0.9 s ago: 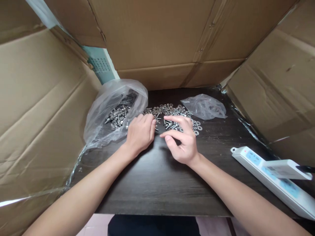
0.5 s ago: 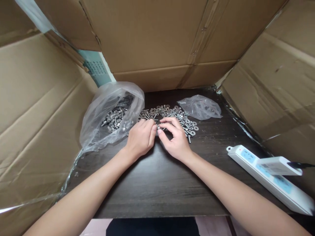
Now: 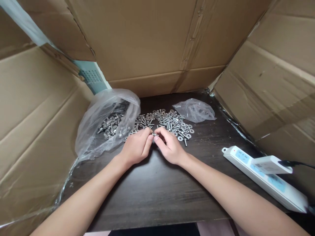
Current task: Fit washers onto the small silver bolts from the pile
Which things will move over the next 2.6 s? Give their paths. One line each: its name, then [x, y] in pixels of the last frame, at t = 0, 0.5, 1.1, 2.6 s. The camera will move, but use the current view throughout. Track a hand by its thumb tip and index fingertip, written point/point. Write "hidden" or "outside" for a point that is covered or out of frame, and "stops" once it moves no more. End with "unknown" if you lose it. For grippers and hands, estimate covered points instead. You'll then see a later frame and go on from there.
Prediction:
left hand: [151, 135]/[151, 139] [152, 142]/[145, 147] [150, 143]/[146, 147] [153, 140]/[148, 146]
right hand: [155, 136]/[156, 139] [153, 135]/[163, 146] [153, 135]/[160, 146] [154, 136]/[162, 146]

